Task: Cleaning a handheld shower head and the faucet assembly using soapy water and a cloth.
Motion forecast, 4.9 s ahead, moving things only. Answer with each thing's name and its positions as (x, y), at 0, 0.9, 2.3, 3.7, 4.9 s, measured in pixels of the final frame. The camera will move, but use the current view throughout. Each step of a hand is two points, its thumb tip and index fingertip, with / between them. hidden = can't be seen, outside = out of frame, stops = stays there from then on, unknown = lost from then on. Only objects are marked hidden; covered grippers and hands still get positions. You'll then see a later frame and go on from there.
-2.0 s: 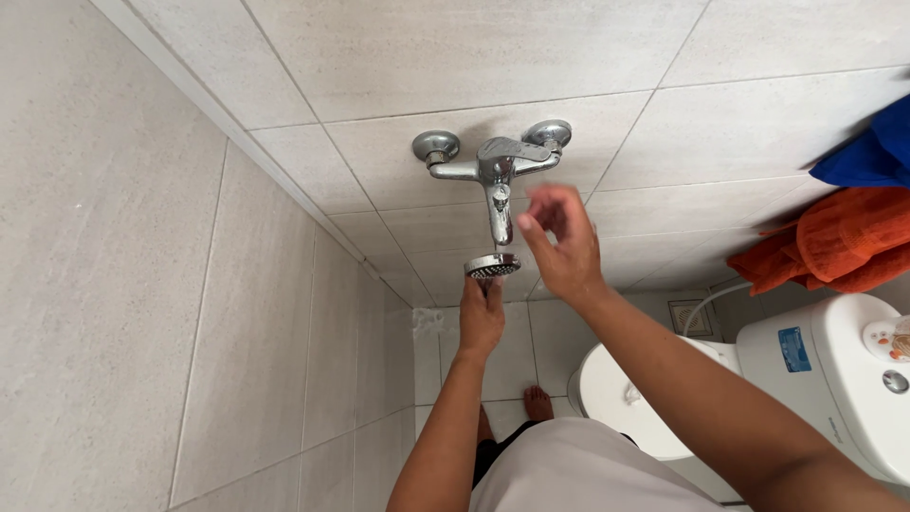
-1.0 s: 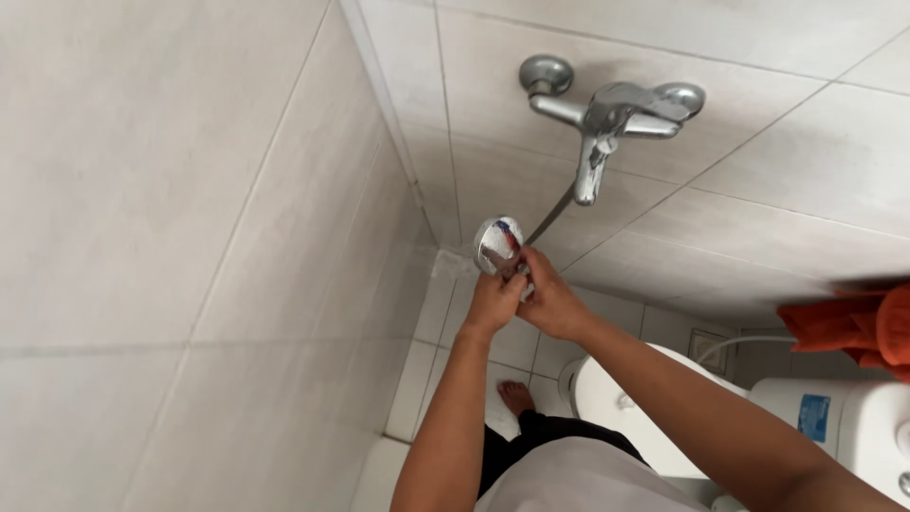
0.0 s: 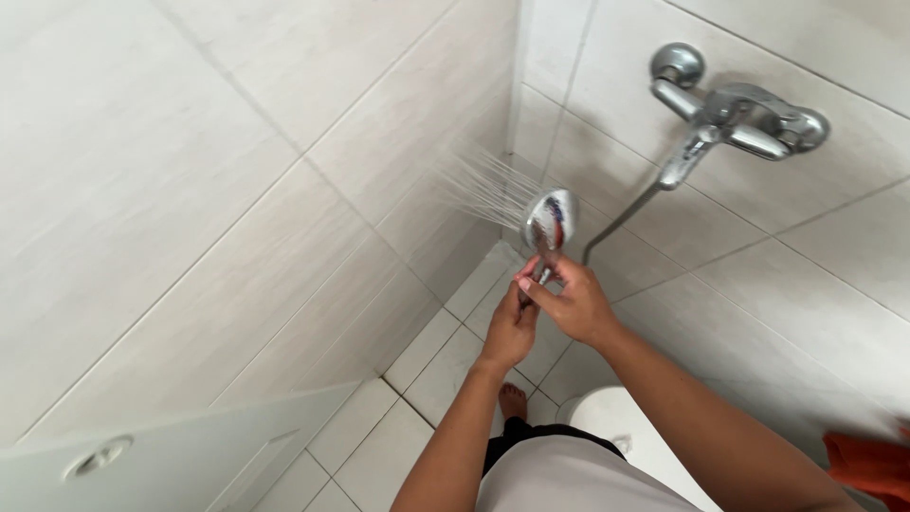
chrome handheld shower head: (549, 228) (614, 182) (493, 372) (582, 317) (465, 406)
flexible metal shower hose: (620, 222) (456, 371) outside (454, 486) (337, 493)
left hand: (533, 303)/(534, 276) (453, 388)/(446, 397) (431, 448)/(436, 461) (447, 412)/(449, 438) (388, 384)/(387, 415)
right hand: (522, 279)/(524, 267) (535, 244)/(567, 284) (482, 421)/(499, 438) (548, 360)/(548, 383) (404, 466)/(402, 443)

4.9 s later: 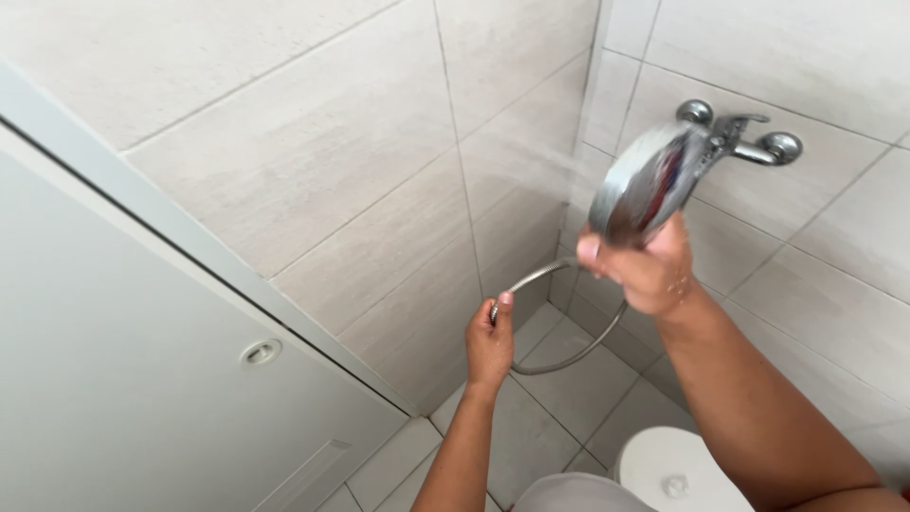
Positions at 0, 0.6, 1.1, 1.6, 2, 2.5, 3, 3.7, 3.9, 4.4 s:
chrome handheld shower head: (647, 188) outside outside outside outside outside (576, 58) (368, 160) (291, 203) (253, 298)
flexible metal shower hose: (529, 277) (533, 211) (557, 188) (590, 201) (563, 200) (601, 215) (545, 280) (432, 323) (400, 337) (390, 372)
left hand: (510, 294)/(499, 327) (496, 260)/(510, 250) (531, 242)/(544, 231) (556, 259)/(568, 254) (553, 256)/(566, 249) (563, 264)/(576, 256) (498, 299)/(506, 323) (400, 353)/(426, 351) (381, 377)/(397, 356) (366, 403)/(394, 416)
right hand: (587, 248)/(596, 221) (672, 9)/(711, 53) outside outside outside outside (582, 142)/(634, 142) (407, 239)/(440, 226) (334, 263)/(359, 264) (311, 330)/(331, 320)

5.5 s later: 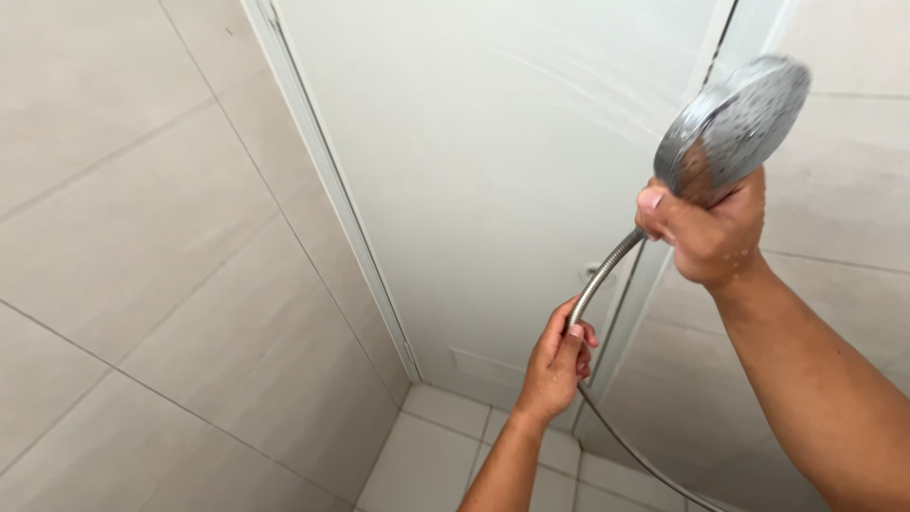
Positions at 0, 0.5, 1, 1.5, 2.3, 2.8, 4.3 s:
chrome handheld shower head: (728, 135) outside outside outside outside outside (466, 152)
flexible metal shower hose: (586, 296) (605, 265) (595, 185) (599, 102) (592, 149) (580, 78) (482, 284)
left hand: (576, 320)/(591, 309) (603, 312)/(617, 311) (575, 225)/(586, 224) (554, 126)/(564, 116) (563, 177)/(558, 222) (527, 122)/(549, 144) (454, 309)/(471, 320)
right hand: (649, 193)/(672, 195) (699, 11)/(754, 71) outside/(792, 1) outside outside outside (489, 202)/(500, 215)

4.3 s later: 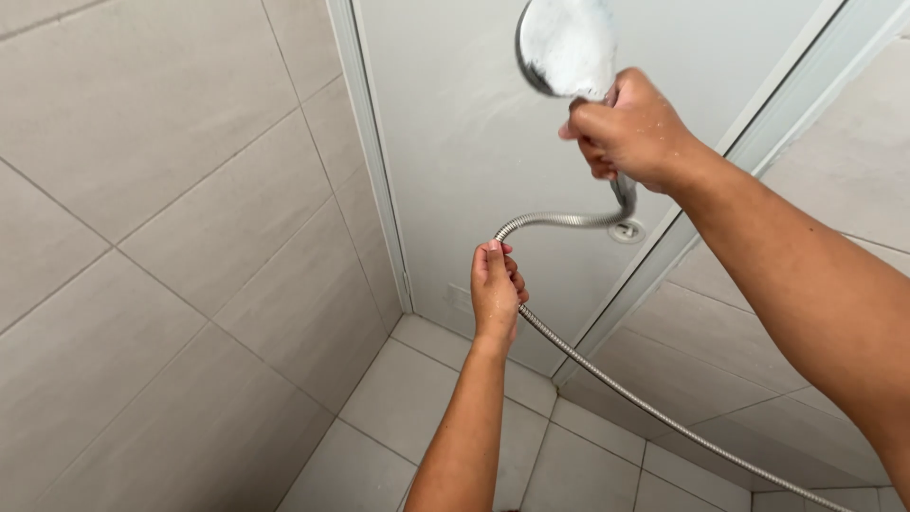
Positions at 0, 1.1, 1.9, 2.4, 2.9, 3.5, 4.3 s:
chrome handheld shower head: (569, 51) (643, 172) (705, 234) (610, 318) (583, 324) (745, 279) hidden
flexible metal shower hose: (529, 219) (596, 303) (637, 338) (590, 372) (570, 440) (647, 223) outside
left hand: (493, 241)/(509, 256) (558, 293)/(559, 319) (598, 297)/(587, 327) (573, 375)/(577, 385) (540, 338)/(547, 366) (617, 227)/(618, 252) (825, 107)/(862, 85)
right hand: (578, 120)/(591, 137) (644, 232)/(672, 243) (712, 286)/(710, 301) (619, 356)/(636, 367) (581, 354)/(601, 368) (693, 278)/(704, 280) outside

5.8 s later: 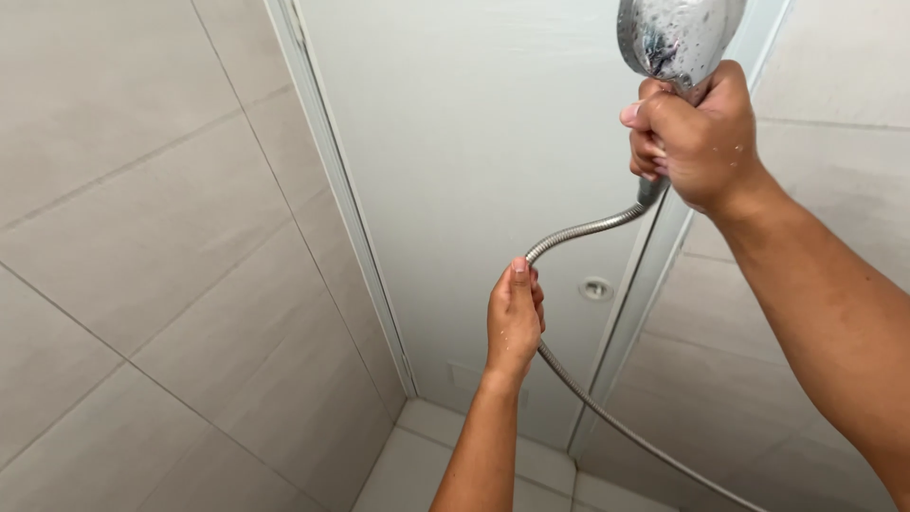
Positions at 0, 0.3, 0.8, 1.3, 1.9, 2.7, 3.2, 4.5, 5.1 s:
chrome handheld shower head: (680, 40) (679, 126) (692, 226) (724, 284) outside outside outside outside outside
flexible metal shower hose: (560, 236) (584, 280) (605, 313) (658, 323) (877, 363) outside outside outside outside
left hand: (517, 258)/(534, 291) (556, 295)/(570, 284) (583, 331)/(575, 362) (624, 369)/(614, 392) (760, 397)/(770, 411) (831, 474)/(821, 482) (790, 495)/(803, 488) outside outside
right hand: (633, 107)/(675, 139) (653, 191)/(682, 214) (678, 280)/(685, 294) (714, 332)/(726, 351) (908, 467)/outside outside outside outside outside

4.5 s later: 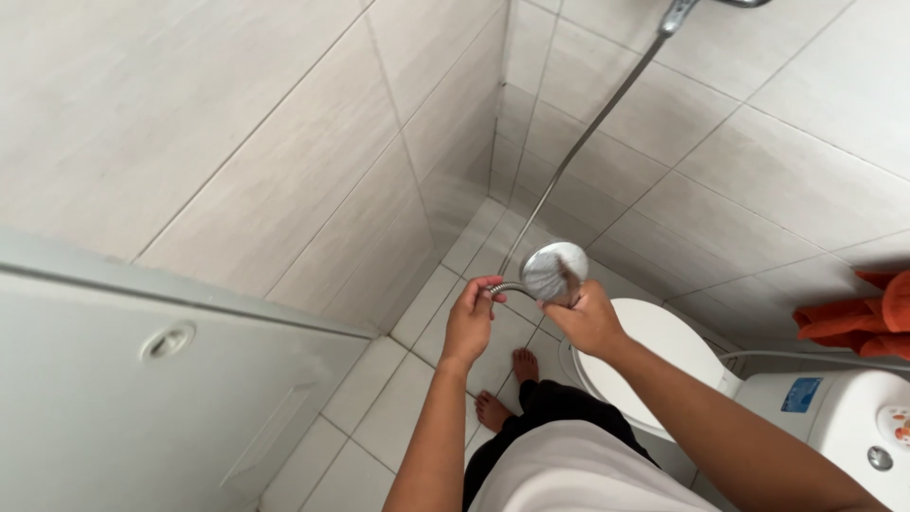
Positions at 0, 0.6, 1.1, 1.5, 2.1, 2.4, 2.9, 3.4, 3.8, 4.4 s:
chrome handheld shower head: (555, 274) (591, 226) (607, 130) (613, 102) (619, 65) (616, 47) (599, 34) (602, 48) (634, 18) outside
flexible metal shower hose: (505, 286) (594, 159) outside outside outside outside outside outside outside outside
left hand: (487, 289)/(499, 280) (518, 222)/(531, 225) (571, 153)/(591, 151) (573, 135)/(583, 164) (571, 106)/(577, 127) (573, 101)/(576, 120) (556, 95)/(560, 113) (558, 99)/(563, 116) (577, 83)/(592, 111) (644, 34)/(651, 61)
right hand: (540, 311)/(560, 326) (579, 263)/(595, 266) (587, 158)/(607, 179) outside/(620, 6) outside/(671, 16) outside (643, 4)/outside outside (621, 44)/(664, 19) outside

